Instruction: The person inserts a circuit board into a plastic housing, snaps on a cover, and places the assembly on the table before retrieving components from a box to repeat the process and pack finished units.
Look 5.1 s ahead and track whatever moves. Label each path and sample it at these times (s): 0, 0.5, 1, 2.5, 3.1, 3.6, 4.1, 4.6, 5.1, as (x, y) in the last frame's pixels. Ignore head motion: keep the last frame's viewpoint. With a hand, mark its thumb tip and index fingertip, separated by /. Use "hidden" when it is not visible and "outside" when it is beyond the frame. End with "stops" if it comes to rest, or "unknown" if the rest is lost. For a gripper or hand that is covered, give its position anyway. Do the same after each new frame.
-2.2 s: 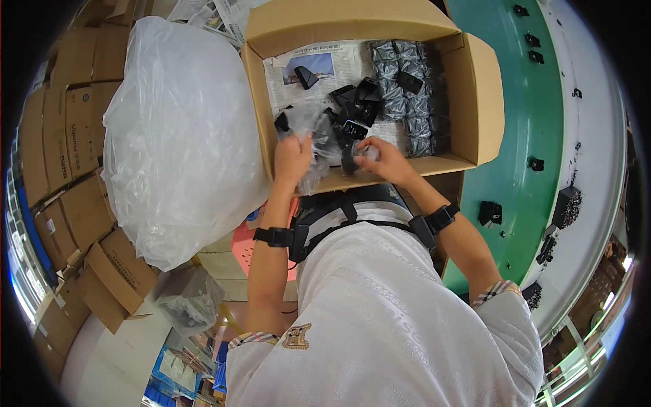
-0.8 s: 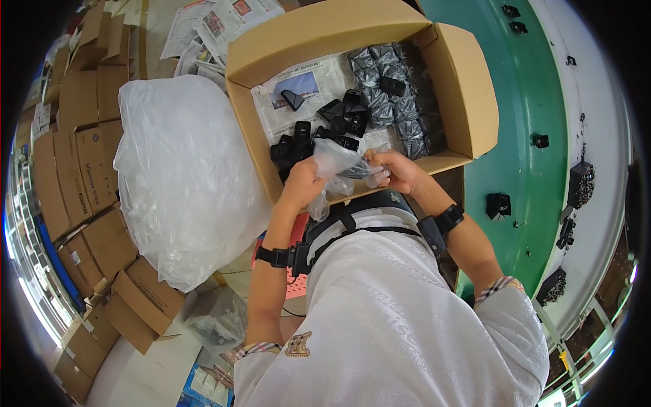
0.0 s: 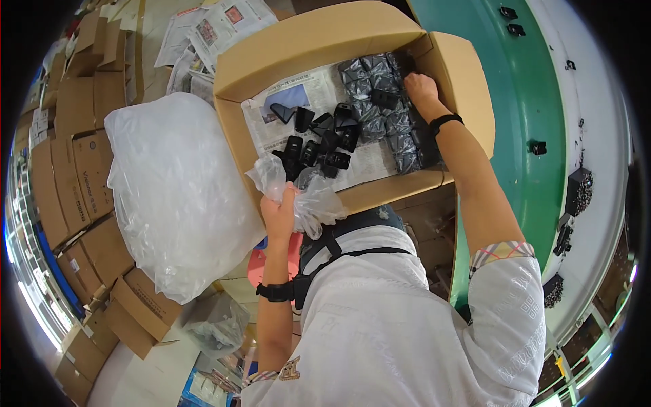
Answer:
bunch of clear plastic bags: (300, 195) (306, 194) (273, 186) (283, 122) (287, 134) (300, 162) (359, 175) (369, 168) (354, 167)
clear plastic wrappers: hidden hidden hidden (442, 140) (416, 120) (417, 116) (403, 138) (422, 147) (417, 154)
left hand: (290, 187)/(295, 189) (300, 190)/(303, 189) (295, 184)/(294, 183) (276, 138)/(268, 133) (286, 134)/(280, 123) (314, 159)/(315, 149) (346, 195)/(356, 177) (367, 188)/(363, 171) (362, 181)/(356, 168)
right hand: (411, 86)/(412, 87) (416, 87)/(418, 88) (419, 85)/(421, 84) (443, 131)/(441, 111) (424, 123)/(425, 121) (430, 117)/(430, 118) (421, 136)/(421, 128) (427, 142)/(430, 139) (425, 145)/(426, 144)

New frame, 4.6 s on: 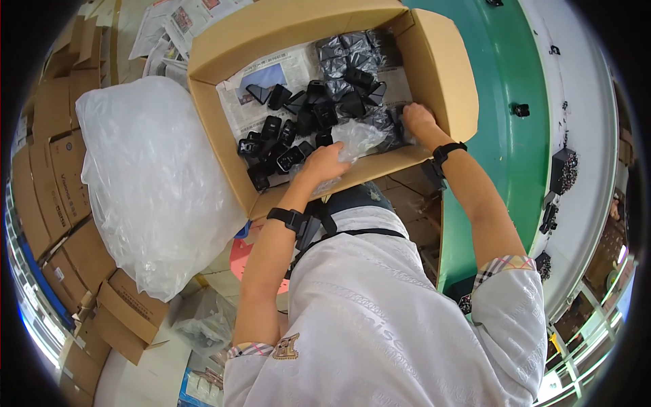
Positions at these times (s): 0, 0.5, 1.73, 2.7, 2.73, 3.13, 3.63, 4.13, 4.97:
bunch of clear plastic bags: (348, 146) (332, 144) (298, 165) (278, 150) (270, 148) (64, 208) hidden hidden hidden
left hand: (348, 167)/(342, 149) (342, 158)/(334, 147) (292, 143)/(305, 139) (273, 133)/(276, 127) (264, 129)/(266, 122) (60, 206)/(53, 191) (182, 181)/(183, 174) (125, 205)/(107, 200) (340, 144)/(333, 134)
right hand: (407, 119)/(409, 115) (405, 121)/(407, 120) (280, 160)/(273, 125) (276, 163)/(257, 127) (266, 162)/(247, 125) (75, 210)/(48, 203) (182, 157)/(175, 149) (141, 186)/(105, 151) (405, 128)/(405, 120)

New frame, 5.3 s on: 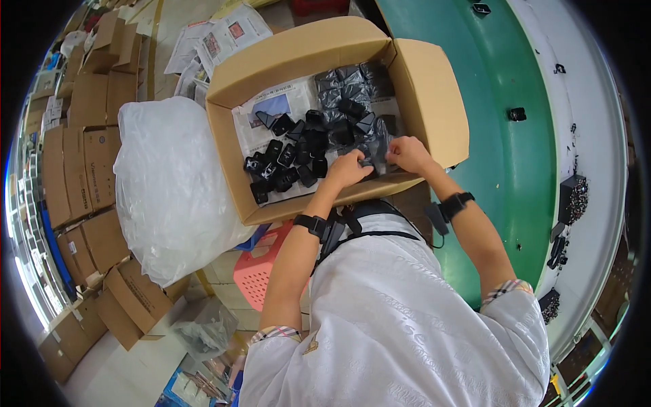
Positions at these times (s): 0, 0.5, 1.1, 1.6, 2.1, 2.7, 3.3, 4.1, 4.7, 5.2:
crumpled clear plastic bags: (375, 148) (354, 167) (325, 183) (326, 182) (328, 182) (327, 180) (343, 165) (329, 186) stops
small clear plastic bags: hidden hidden hidden hidden hidden hidden hidden (386, 127) (372, 130) (373, 130)
left hand: (368, 172)/(360, 161) (353, 179)/(344, 127) (325, 186)/(327, 176) (328, 186)/(328, 177) (328, 185)/(328, 177) (328, 184)/(328, 176) (337, 176)/(327, 153) (324, 192)/(324, 184) stops
right hand: (390, 157)/(394, 153) (361, 179)/(370, 174) (376, 177)/(379, 166) (377, 161)/(378, 151) (352, 168)/(360, 168) (353, 164)/(356, 164) (365, 163)/(367, 164) (394, 121)/(396, 116) (392, 119)/(390, 117) (395, 134)/(397, 122)

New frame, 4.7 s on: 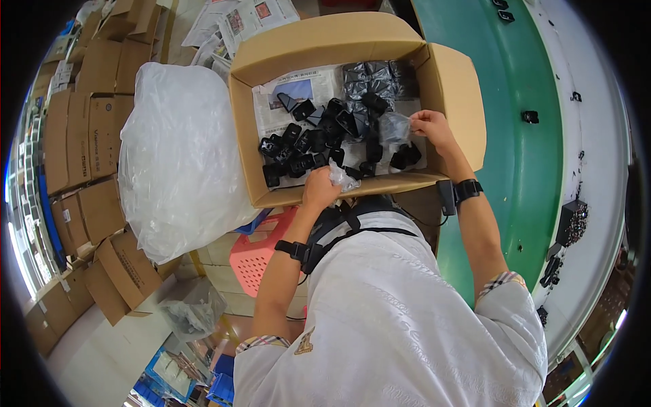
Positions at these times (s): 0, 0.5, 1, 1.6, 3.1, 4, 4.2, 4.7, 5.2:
small clear plastic bags: (394, 128) (392, 128) (392, 116) (399, 158) (381, 151) (406, 138) (400, 138) (399, 126) (361, 141)
right hand: (415, 120)/(413, 118) (414, 135)/(417, 123) (397, 130)/(398, 128) (389, 141)/(397, 140) (366, 129)/(375, 124) (399, 108)/(404, 104) (392, 114)/(398, 109) (407, 109)/(412, 110) (364, 117)/(369, 111)

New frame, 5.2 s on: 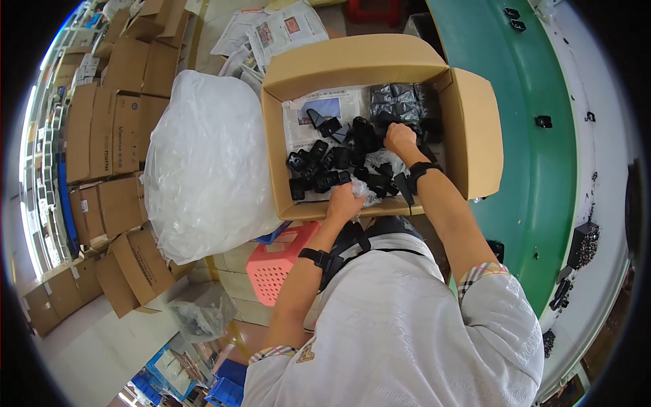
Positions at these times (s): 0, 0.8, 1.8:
small clear plastic bags: (384, 161) (409, 145) (398, 137)
right hand: (388, 137)/(393, 131) (418, 126)/(415, 131) (407, 119)/(406, 122)

